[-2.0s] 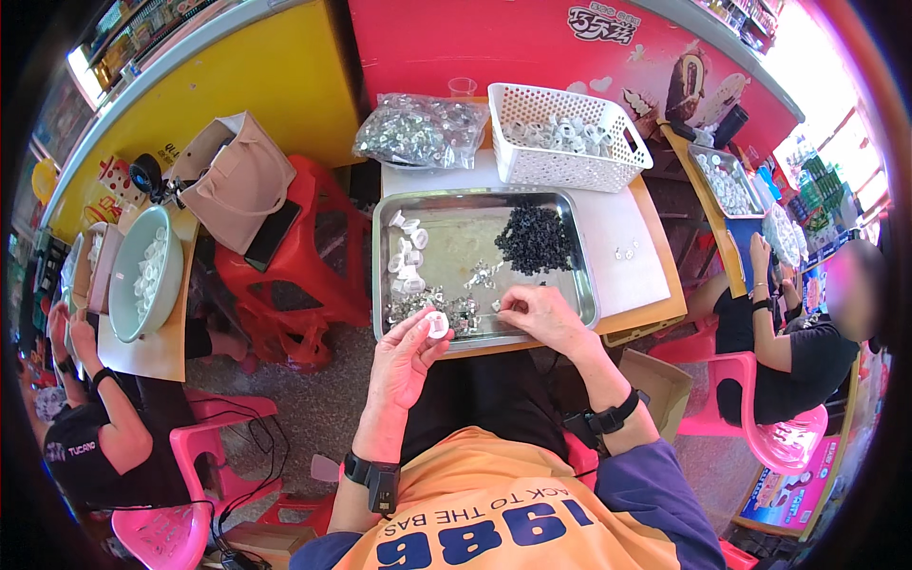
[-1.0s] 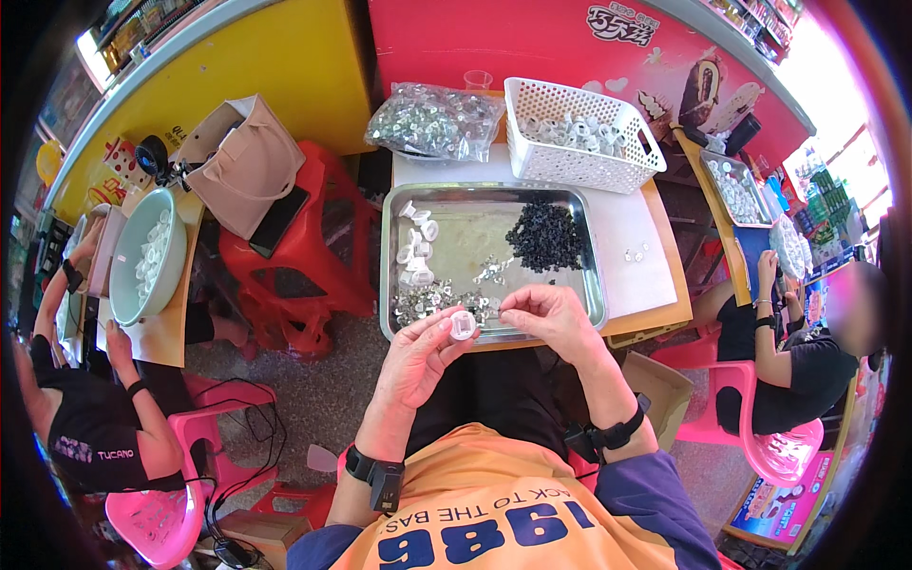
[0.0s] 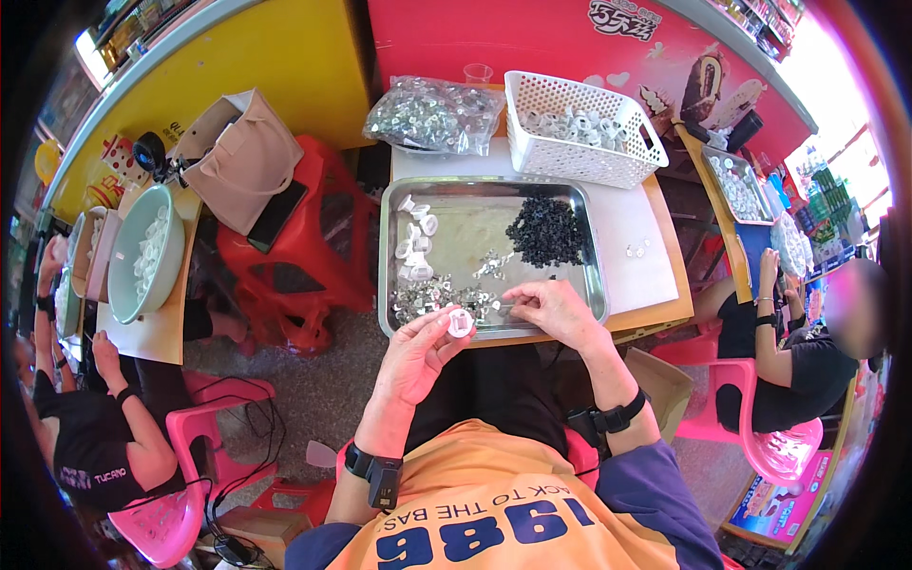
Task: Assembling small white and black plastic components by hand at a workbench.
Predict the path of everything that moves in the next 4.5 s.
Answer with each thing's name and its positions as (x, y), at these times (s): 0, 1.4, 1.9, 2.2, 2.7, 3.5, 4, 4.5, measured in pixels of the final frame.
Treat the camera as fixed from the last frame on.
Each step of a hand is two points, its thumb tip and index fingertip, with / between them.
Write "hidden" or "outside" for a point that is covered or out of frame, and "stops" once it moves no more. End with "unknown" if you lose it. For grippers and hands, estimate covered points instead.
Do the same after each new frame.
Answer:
round white plastic housing: (459, 322) (471, 332) (482, 320) (485, 309) (492, 296) (502, 289) (503, 298) (501, 310)
small silver metal contact: (497, 304) (516, 305) (508, 312) (507, 297) (523, 295) (528, 295) (530, 297) (528, 307)
left hand: (442, 316)/(454, 306) (461, 319)/(479, 309) (493, 314)/(500, 310) (500, 306)/(502, 299) (514, 298)/(514, 295) (517, 290)/(521, 292) (519, 299)/(522, 298) (522, 315)/(522, 312)
right hand: (514, 311)/(508, 300) (525, 306)/(522, 306) (518, 313)/(511, 311) (518, 302)/(513, 301) (533, 293)/(526, 292) (539, 292)/(528, 289) (534, 298)/(529, 289) (536, 307)/(532, 300)

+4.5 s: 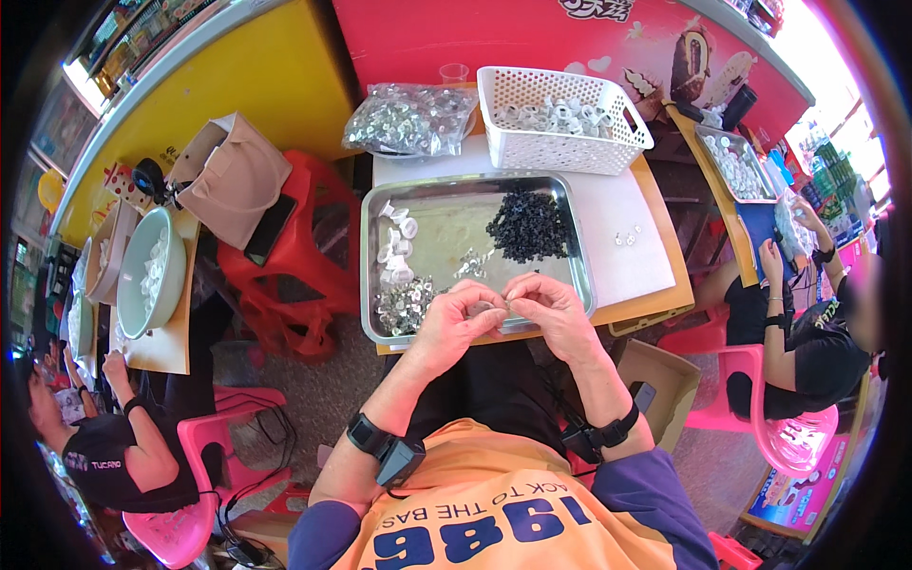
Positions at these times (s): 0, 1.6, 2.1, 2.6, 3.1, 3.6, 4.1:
round white plastic housing: (479, 308) (460, 318) (457, 313) (460, 314) (459, 312) (457, 310) hidden
small silver metal contact: (506, 304) (495, 312) (490, 317) (495, 322) stops
left hand: (500, 311)/(501, 309) (480, 318)/(476, 312) (478, 312)/(478, 306) (479, 315)/(480, 313) (478, 310)/(476, 306) (472, 304)/(482, 304) (484, 317)/(496, 299)
right hand: (514, 303)/(510, 296) (500, 321)/(502, 306) (498, 317)/(499, 305) (502, 327)/(504, 310) (501, 322)/(497, 316) (510, 320)/(505, 317) (511, 318)/(504, 318)

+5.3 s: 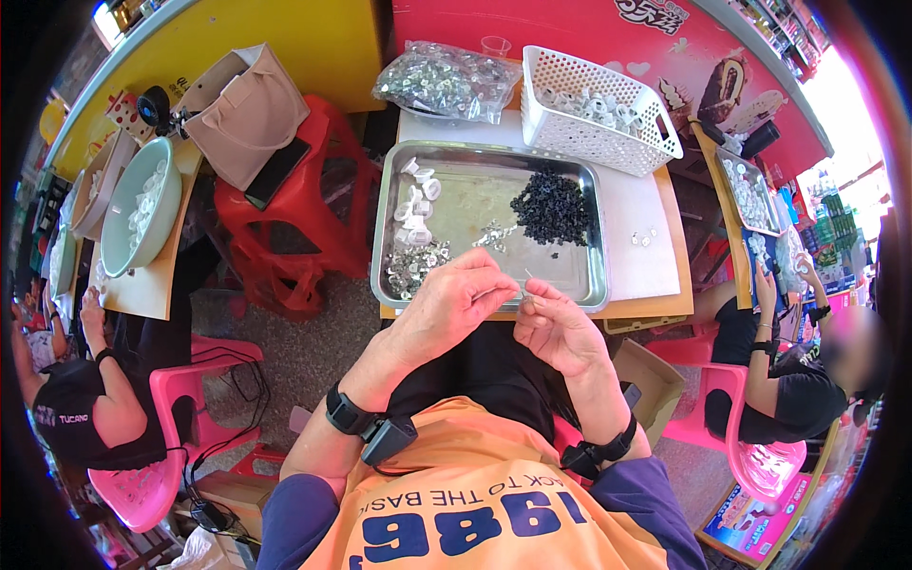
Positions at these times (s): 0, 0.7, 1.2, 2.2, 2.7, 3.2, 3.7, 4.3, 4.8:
round white plastic housing: hidden hidden hidden (434, 282) (443, 283) (474, 303) (476, 311) (478, 283) (482, 288)
small silver metal contact: (523, 294) (524, 303) (522, 304) (461, 175) stops
small silver metal contact: hidden hidden hidden hidden (519, 241) (498, 287) (494, 294) (498, 287) (488, 287)
left hand: (503, 295)/(510, 288) (495, 310)/(514, 296) (492, 312)/(515, 297) (422, 264)/(443, 257) (434, 263)/(457, 256) (486, 273)/(495, 279) (482, 276)/(494, 286) (458, 271)/(477, 263) (465, 282)/(478, 268)
right hand: (535, 296)/(529, 281) (538, 301)/(532, 283) (537, 303)/(533, 281) (504, 185)/(499, 176) (531, 245)/(528, 239) (509, 292)/(509, 281) (505, 296)/(507, 285) stops

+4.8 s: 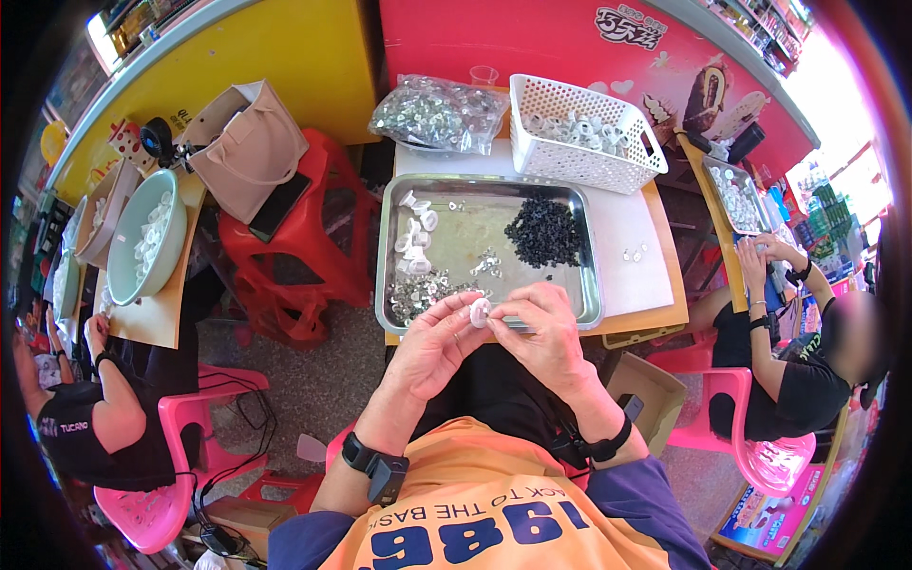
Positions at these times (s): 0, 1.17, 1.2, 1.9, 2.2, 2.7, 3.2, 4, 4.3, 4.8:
round white plastic housing: (480, 312) (482, 318) (482, 317) (488, 320) (491, 318) (478, 315) (471, 314) (476, 304) (487, 318) (494, 328)
small black plastic insert: hidden hidden hidden hidden hidden hidden (553, 264) (573, 294) (554, 294) (530, 318)
left hand: (464, 307)/(476, 294) (472, 316)/(482, 304) (474, 315)/(483, 305) (472, 316)/(485, 308) (475, 316)/(489, 306) (463, 316)/(473, 305) (453, 308)/(464, 298) (455, 296)/(473, 287) (466, 309)/(485, 301) (473, 312)/(494, 311)
right hand: (496, 319)/(501, 312) (496, 329)/(492, 318) (497, 328)/(493, 317) (496, 331)/(488, 319) (496, 334)/(491, 322) (490, 337)/(487, 317) (555, 273)/(555, 264) (581, 298)/(578, 286) (565, 295)/(552, 288) (541, 316)/(533, 308)

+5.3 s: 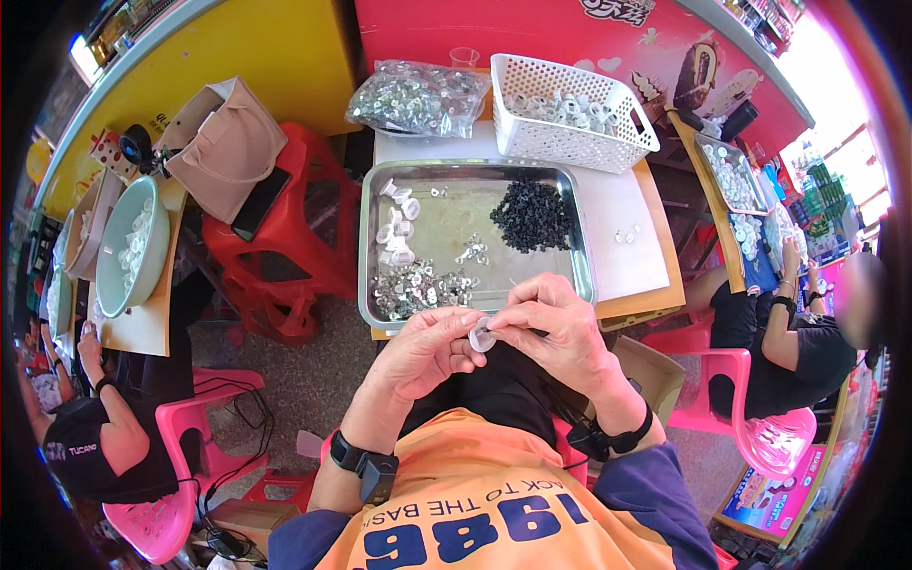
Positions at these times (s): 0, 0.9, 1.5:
round white plastic housing: (482, 336) (475, 348) (482, 313)
right hand: (500, 328)/(500, 318) (490, 339)/(495, 330) (488, 313)/(491, 306)

